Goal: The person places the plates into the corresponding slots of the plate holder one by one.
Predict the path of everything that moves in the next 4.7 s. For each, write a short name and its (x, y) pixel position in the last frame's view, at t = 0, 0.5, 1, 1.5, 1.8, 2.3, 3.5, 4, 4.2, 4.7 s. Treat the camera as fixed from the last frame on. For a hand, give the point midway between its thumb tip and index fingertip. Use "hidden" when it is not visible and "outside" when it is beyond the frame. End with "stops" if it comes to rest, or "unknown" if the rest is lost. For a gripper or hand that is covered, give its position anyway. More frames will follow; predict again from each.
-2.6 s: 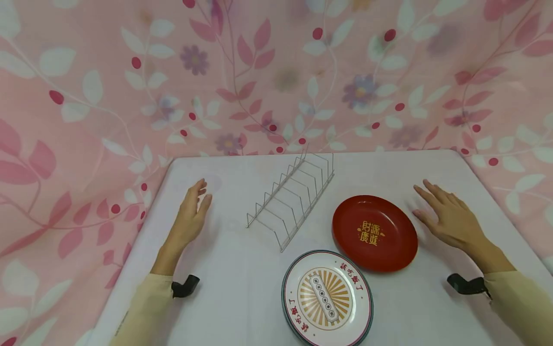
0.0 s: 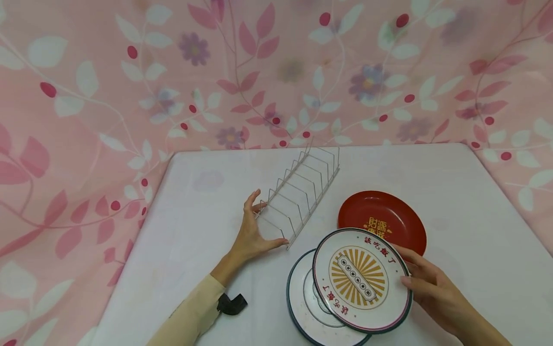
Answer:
white plate with yellow sunburst: (361, 280) (366, 258) (360, 232) (351, 187) (339, 178) (322, 178) (298, 190) (292, 189) stops
right hand: (395, 261) (404, 244) (396, 218) (384, 171) (368, 159) (344, 159) (314, 175) (307, 176) stops

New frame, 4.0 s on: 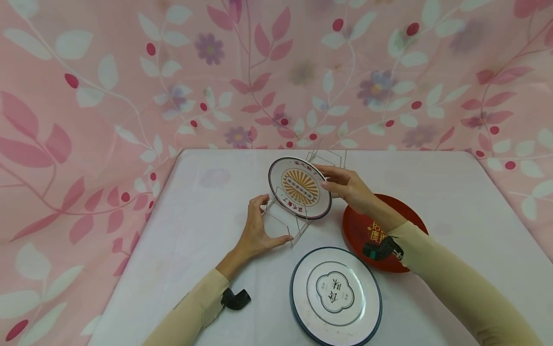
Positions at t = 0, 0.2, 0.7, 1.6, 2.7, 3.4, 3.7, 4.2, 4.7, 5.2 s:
blue-rimmed white plate with flower emblem: (335, 296) (335, 296) (335, 296) (335, 296) (337, 295) (338, 285) (338, 284) (348, 279) (359, 264) (374, 230)
right hand: (315, 176) (312, 176) (316, 174) (387, 288) (359, 269) (355, 252) (355, 254) (363, 246) (376, 232) (402, 207)

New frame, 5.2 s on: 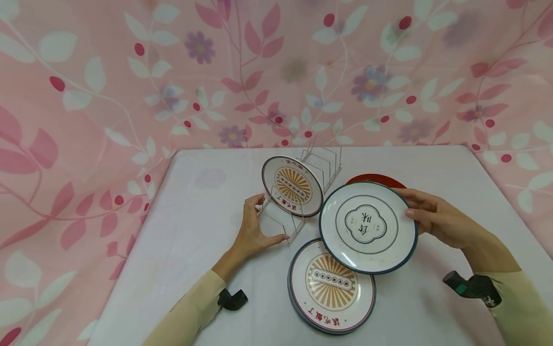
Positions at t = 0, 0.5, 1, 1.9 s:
blue-rimmed white plate with flower emblem: (368, 228) (369, 217) (374, 205) (351, 156)
right hand: (397, 204) (398, 195) (407, 183) (380, 130)

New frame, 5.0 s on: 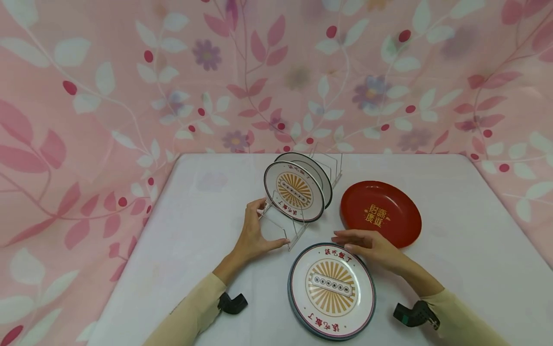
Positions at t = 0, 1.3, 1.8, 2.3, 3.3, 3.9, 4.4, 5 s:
white plate with yellow sunburst: (332, 289) (332, 288) (335, 280) (335, 280) (354, 257) (373, 219) (377, 166) (351, 151)
right hand: (339, 241) (340, 252) (341, 246) (343, 248) (368, 225) (399, 194) (413, 145) (375, 128)

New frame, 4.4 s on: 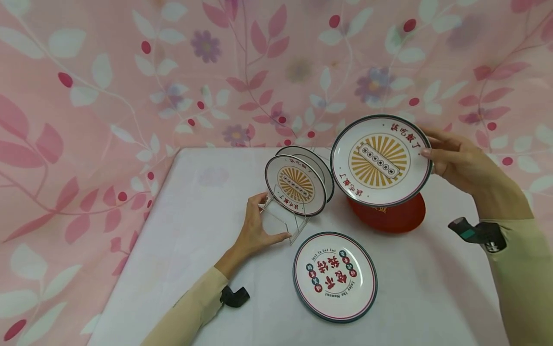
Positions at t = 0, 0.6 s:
white plate with yellow sunburst: (381, 161) (354, 145)
right hand: (418, 138) (379, 121)

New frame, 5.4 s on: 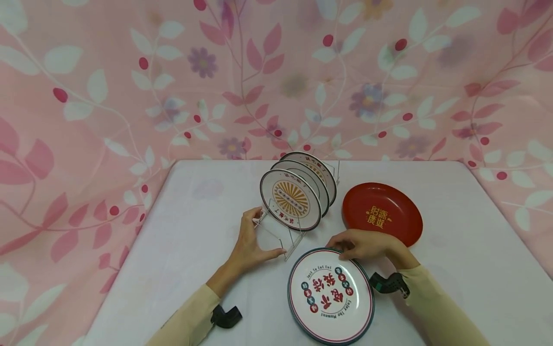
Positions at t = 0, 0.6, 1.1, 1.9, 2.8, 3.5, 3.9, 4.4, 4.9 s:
white plate with red Chinese characters: (331, 294) (332, 283) (334, 273) (333, 278) (331, 271) (330, 265) (332, 257) (341, 240) (357, 175)
right hand: (331, 258) (329, 246) (334, 234) (339, 242) (339, 235) (341, 232) (348, 227) (362, 209) (392, 147)

